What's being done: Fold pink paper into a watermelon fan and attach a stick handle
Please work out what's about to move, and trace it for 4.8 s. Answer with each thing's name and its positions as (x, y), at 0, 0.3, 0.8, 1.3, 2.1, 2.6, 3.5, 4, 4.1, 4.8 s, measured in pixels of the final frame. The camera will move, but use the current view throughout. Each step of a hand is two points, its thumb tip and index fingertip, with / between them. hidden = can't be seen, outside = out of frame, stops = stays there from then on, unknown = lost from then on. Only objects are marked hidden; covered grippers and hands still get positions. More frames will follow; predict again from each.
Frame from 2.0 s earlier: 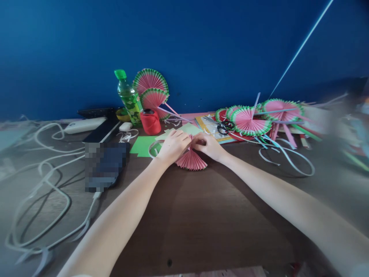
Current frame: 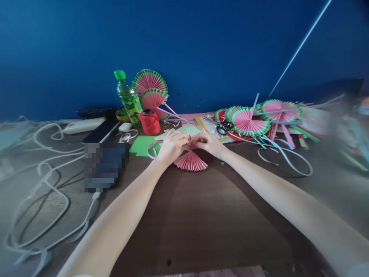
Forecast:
left hand: (191, 143)/(189, 146) (190, 143)/(189, 146) (186, 144)/(187, 147) (186, 146)/(184, 148) (184, 150)/(183, 151) (185, 148)/(185, 152) (188, 144)/(187, 148) (192, 145)/(188, 149) stops
right hand: (194, 145)/(193, 146) (194, 145)/(195, 148) (196, 146)/(198, 148) (201, 148)/(201, 150) (204, 150)/(204, 152) (202, 143)/(200, 147) (193, 145)/(194, 147) (191, 146)/(192, 143) (191, 145)/(192, 142) (200, 132)/(199, 132)

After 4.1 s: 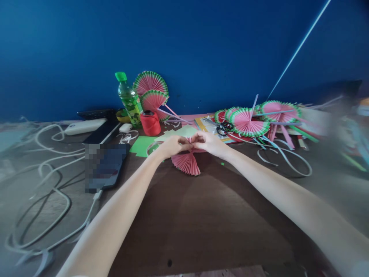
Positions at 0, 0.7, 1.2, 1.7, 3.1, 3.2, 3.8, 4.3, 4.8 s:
pink pleated paper fan: (187, 158) (189, 156) (189, 157) (188, 156) (190, 147) stops
black-handled scissors: (222, 128) (222, 128) (221, 128) (223, 128) (220, 149) (220, 149) (209, 147) (209, 146) (218, 144)
left hand: (194, 148)/(190, 151) (194, 146)/(192, 152) (195, 146)/(191, 151) (195, 145)/(187, 149) (186, 146)/(194, 141) (186, 146)/(194, 140) (185, 146)/(194, 138) stops
right hand: (191, 146)/(193, 143) (201, 133)/(199, 132) (223, 131)/(222, 125) (224, 131)/(219, 127) (215, 157)/(215, 150) (214, 156)/(214, 150) (207, 155)/(205, 150) (205, 152)/(203, 150) (215, 149)/(214, 148)

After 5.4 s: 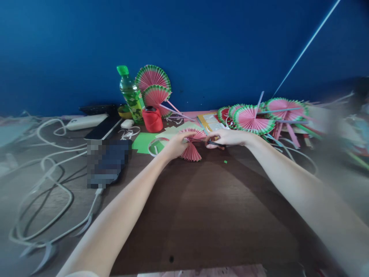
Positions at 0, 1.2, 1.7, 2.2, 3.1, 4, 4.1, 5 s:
black-handled scissors: (212, 143) (210, 142) (209, 142) (209, 142) (207, 142) (228, 128) (228, 129) (230, 138)
left hand: (188, 143)/(197, 134) (189, 143)/(197, 134) (187, 143)/(197, 134) (187, 143)/(197, 134) (188, 142)/(197, 134) (164, 128)/(169, 126) (162, 129)/(167, 125) (187, 139)/(189, 140)
right hand: (206, 149)/(205, 146) (205, 148)/(201, 145) (205, 148)/(203, 147) (204, 148)/(202, 148) (201, 150)/(204, 149) (228, 133)/(227, 127) (230, 136)/(226, 127) (192, 140)/(192, 141)

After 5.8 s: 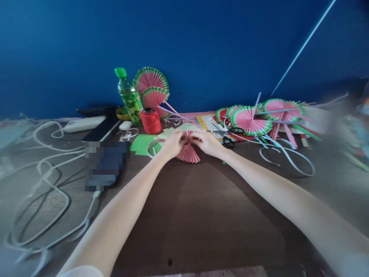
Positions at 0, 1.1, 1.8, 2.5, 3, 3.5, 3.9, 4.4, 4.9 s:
pink pleated paper fan: (189, 148) (192, 145) (202, 124) (204, 147) (201, 144) (202, 145) (208, 147) stops
roll of white tape: (156, 148) (156, 148) (156, 148) (163, 145) (184, 134) (184, 140) (185, 143) (188, 144) (178, 139)
left hand: (186, 141)/(187, 143) (192, 147)/(190, 138) (191, 133)/(196, 131) (170, 148)/(173, 144) (187, 147)/(193, 128) (192, 145)/(196, 135) (192, 138)/(191, 146) (187, 143)/(190, 147) (186, 135)/(185, 142)
right hand: (191, 140)/(190, 144) (196, 138)/(193, 139) (204, 123)/(209, 116) (198, 134)/(193, 133) (193, 136)/(185, 128) (189, 135)/(185, 130) (193, 129)/(200, 128) (210, 112)/(218, 113) (208, 112)/(216, 113)

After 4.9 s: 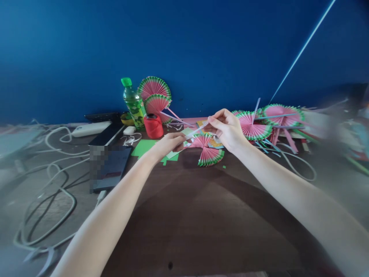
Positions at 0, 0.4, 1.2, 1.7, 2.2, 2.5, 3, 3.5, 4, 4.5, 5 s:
pink pleated paper fan: (208, 150) (208, 150) (208, 150) (208, 150) (208, 150) (208, 150) (208, 150) (208, 150) (208, 150) (205, 152) (200, 157)
roll of white tape: (180, 144) (181, 141) (179, 139) (183, 141) (188, 145) (186, 145) (189, 145) (189, 146) (177, 140) (158, 147) (158, 147)
left hand: (187, 140)/(186, 146) (183, 136)/(183, 143) (181, 133)/(183, 141) (189, 138)/(191, 143) (193, 147)/(194, 151) (192, 143)/(193, 151) (196, 147)/(198, 152) (194, 152)/(197, 153) (182, 136)/(180, 146) (183, 145)/(183, 150) (202, 155)/(198, 155)
right hand: (208, 118)/(216, 119) (197, 138)/(205, 134) (200, 123)/(210, 123) (195, 135)/(198, 134) (198, 148)/(199, 153) (196, 146)/(202, 153) (194, 150)/(201, 154) (196, 152)/(201, 155) (202, 134)/(203, 138) (206, 148)/(207, 151) (195, 150)/(195, 152)

